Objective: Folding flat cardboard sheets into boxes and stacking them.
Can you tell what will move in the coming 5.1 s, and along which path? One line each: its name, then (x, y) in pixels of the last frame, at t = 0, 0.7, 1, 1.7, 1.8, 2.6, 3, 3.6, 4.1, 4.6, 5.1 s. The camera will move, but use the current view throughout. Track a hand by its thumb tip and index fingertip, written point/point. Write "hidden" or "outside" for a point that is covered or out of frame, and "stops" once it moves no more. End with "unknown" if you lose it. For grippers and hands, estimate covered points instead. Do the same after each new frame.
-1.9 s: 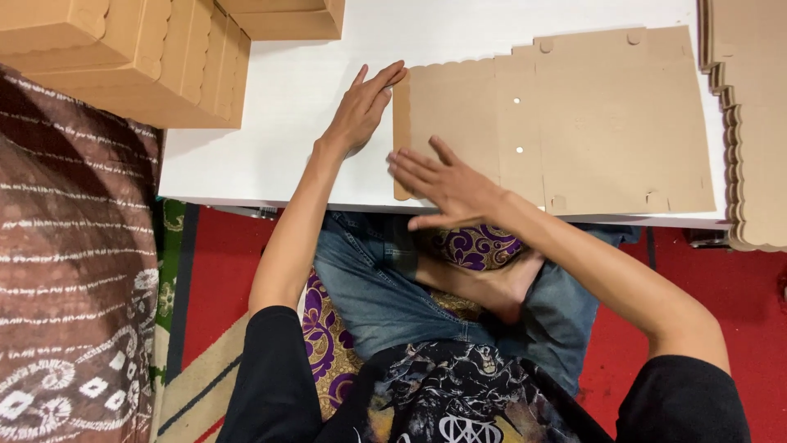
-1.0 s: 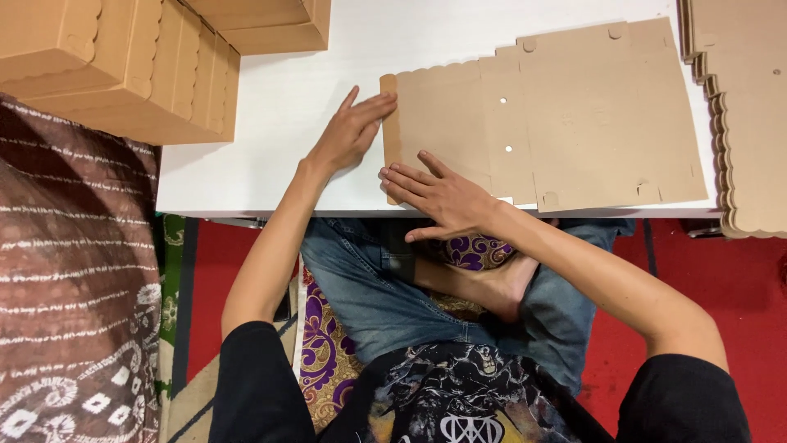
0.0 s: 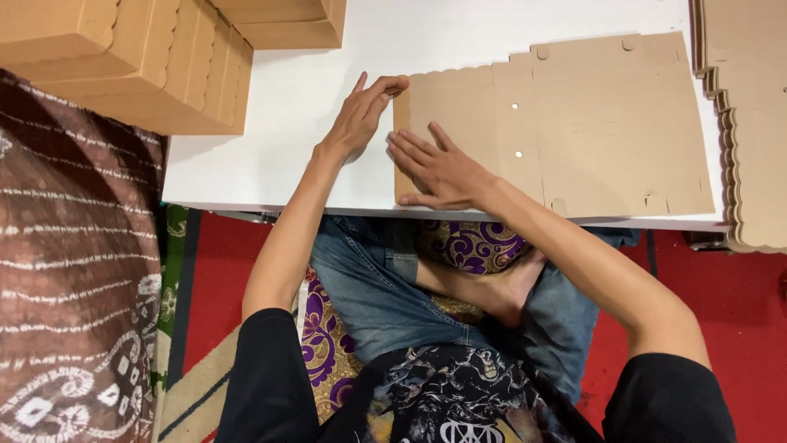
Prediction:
left hand: (385, 95)/(406, 85) (390, 96)/(409, 81) (387, 97)/(410, 80) (390, 155)/(416, 127) (388, 170)/(417, 148) (392, 107)/(412, 86) (393, 105)/(412, 86) (395, 102)/(412, 84) (418, 120)/(413, 81) (412, 119)/(414, 85) (402, 121)/(410, 91)
right hand: (402, 199)/(389, 145) (404, 186)/(388, 134) (401, 168)/(392, 111) (407, 243)/(391, 187) (407, 240)/(391, 185) (407, 240)/(388, 184) (402, 177)/(392, 118) (398, 243)/(377, 182) (403, 210)/(407, 152) (405, 204)/(419, 145) (401, 211)/(405, 145)

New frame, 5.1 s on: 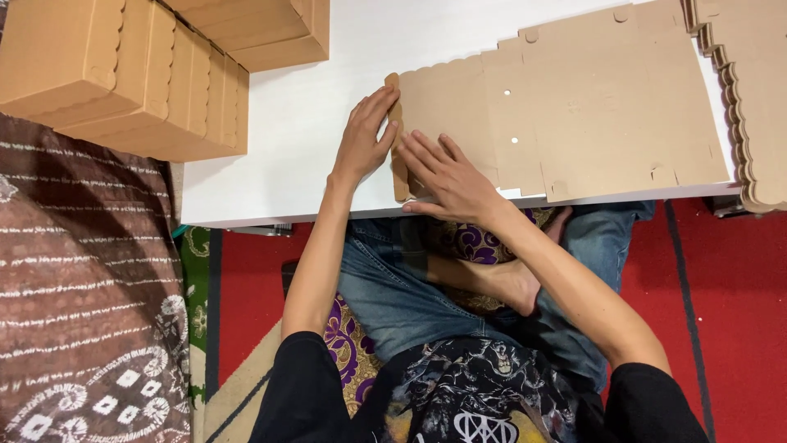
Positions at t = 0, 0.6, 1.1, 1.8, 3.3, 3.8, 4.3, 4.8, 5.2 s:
left hand: (394, 122)/(400, 92) (384, 114)/(399, 96) (374, 150)/(392, 130) (386, 122)/(398, 95) (381, 119)/(402, 102) (386, 96)/(399, 84) (383, 91)/(398, 76) (391, 135)/(404, 113) (389, 165)/(406, 152)
right hand: (400, 211)/(398, 146) (391, 183)/(389, 126) (413, 245)/(393, 185) (413, 207)/(388, 150) (407, 241)/(387, 186) (401, 185)/(380, 135) (404, 195)/(385, 141) (410, 232)/(388, 177) (405, 235)/(389, 180)

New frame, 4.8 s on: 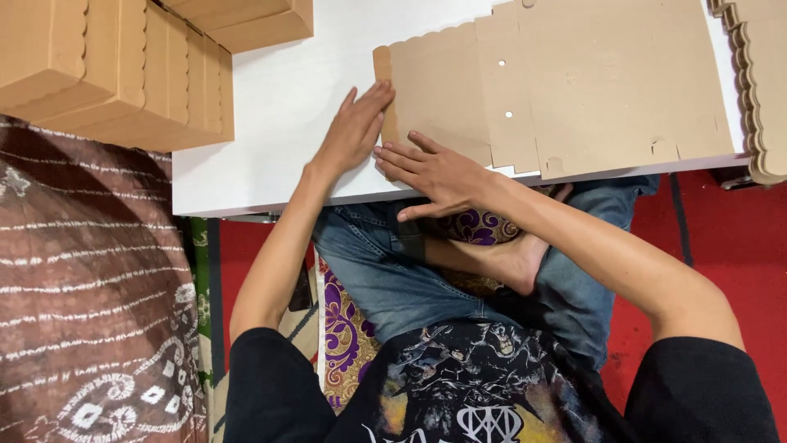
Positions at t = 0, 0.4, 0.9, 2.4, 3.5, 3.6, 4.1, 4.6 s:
flat die-cut cardboard box sheet: (550, 84) (551, 83) (551, 86) (559, 88) (526, 99) (527, 99) (517, 96) (528, 93)
left hand: (380, 115)/(392, 91) (378, 147)/(396, 133) (377, 78)/(381, 92) (384, 99)/(395, 74) (371, 72)/(389, 59) (368, 69)/(389, 57) (377, 71)/(392, 57) (387, 136)/(403, 128)
right hand: (401, 218)/(378, 161) (397, 221)/(379, 164) (402, 220)/(381, 163) (409, 230)/(386, 172) (396, 172)/(378, 128) (392, 150)/(378, 104) (406, 212)/(382, 158) (408, 215)/(385, 161)

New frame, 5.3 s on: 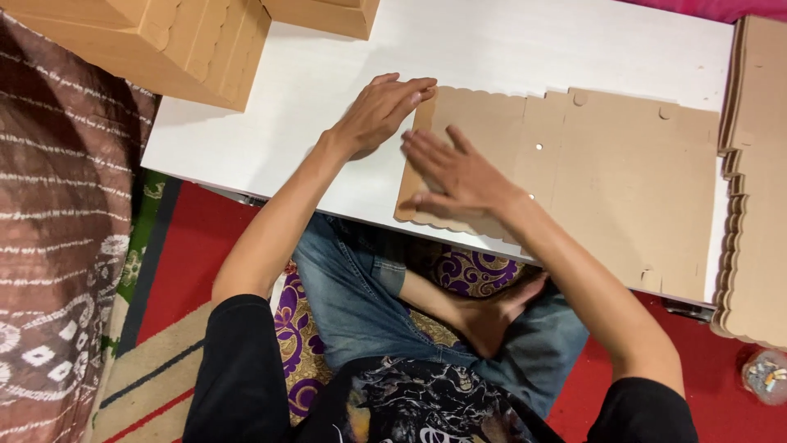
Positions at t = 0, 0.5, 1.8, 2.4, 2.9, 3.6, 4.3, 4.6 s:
left hand: (416, 94)/(434, 86) (418, 92)/(436, 89) (400, 134)/(423, 126) (411, 121)/(430, 88) (414, 111)/(431, 87) (422, 122)/(431, 88) (415, 104)/(431, 91) (416, 103)/(432, 91)
right hand: (414, 200)/(400, 144) (414, 201)/(410, 134) (407, 265)/(396, 200) (420, 214)/(401, 156) (417, 189)/(407, 125) (421, 238)/(392, 180) (413, 209)/(401, 145) (408, 268)/(391, 201)

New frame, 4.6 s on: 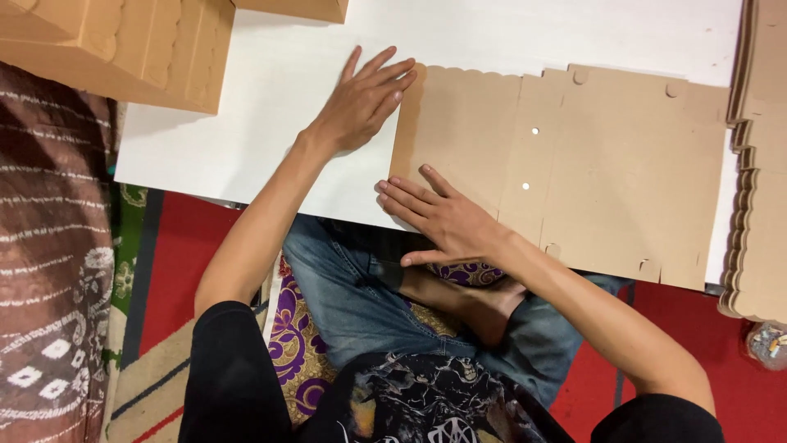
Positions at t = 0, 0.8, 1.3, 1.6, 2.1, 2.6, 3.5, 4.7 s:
flat die-cut cardboard box sheet: (563, 165) (573, 163) (570, 163) (566, 163) (564, 163) (571, 161) (573, 151) (570, 155)
left hand: (398, 90)/(415, 76) (393, 122)/(411, 113) (399, 81)/(415, 58) (390, 77)/(414, 57) (397, 77)/(418, 67) (399, 168)/(415, 140) (396, 88)/(419, 66) (406, 88)/(417, 64)
right hand: (401, 265)/(379, 197) (398, 266)/(381, 199) (402, 226)/(377, 164) (403, 155)/(395, 83) (402, 247)/(378, 175) (397, 263)/(381, 195) (409, 228)/(382, 163) (414, 211)/(386, 146)

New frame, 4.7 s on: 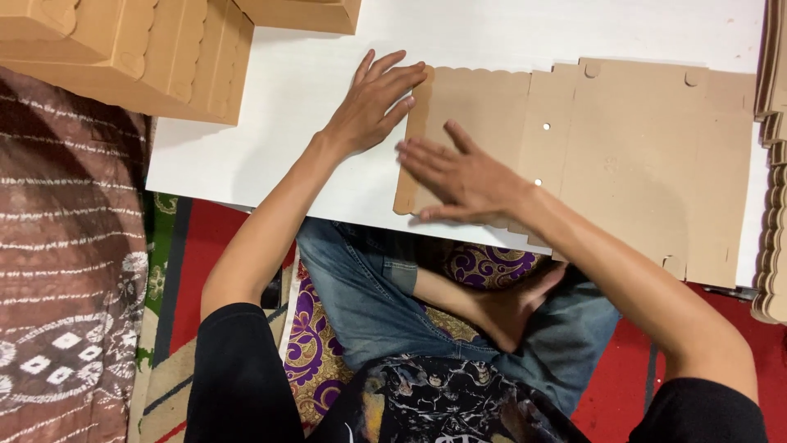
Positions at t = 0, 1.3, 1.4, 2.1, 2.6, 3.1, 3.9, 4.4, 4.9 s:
left hand: (414, 99)/(426, 76) (408, 92)/(427, 79) (407, 89)/(427, 76) (402, 173)/(426, 155) (406, 116)/(431, 103) (409, 148)/(436, 129) (409, 102)/(432, 90) (408, 94)/(429, 73) (403, 93)/(430, 77)
right hand: (421, 218)/(395, 155) (420, 188)/(400, 125) (421, 171)/(408, 104) (420, 257)/(401, 193) (420, 259)/(400, 193) (420, 259)/(400, 193) (424, 258)/(399, 191) (425, 174)/(405, 103) (423, 251)/(395, 181)

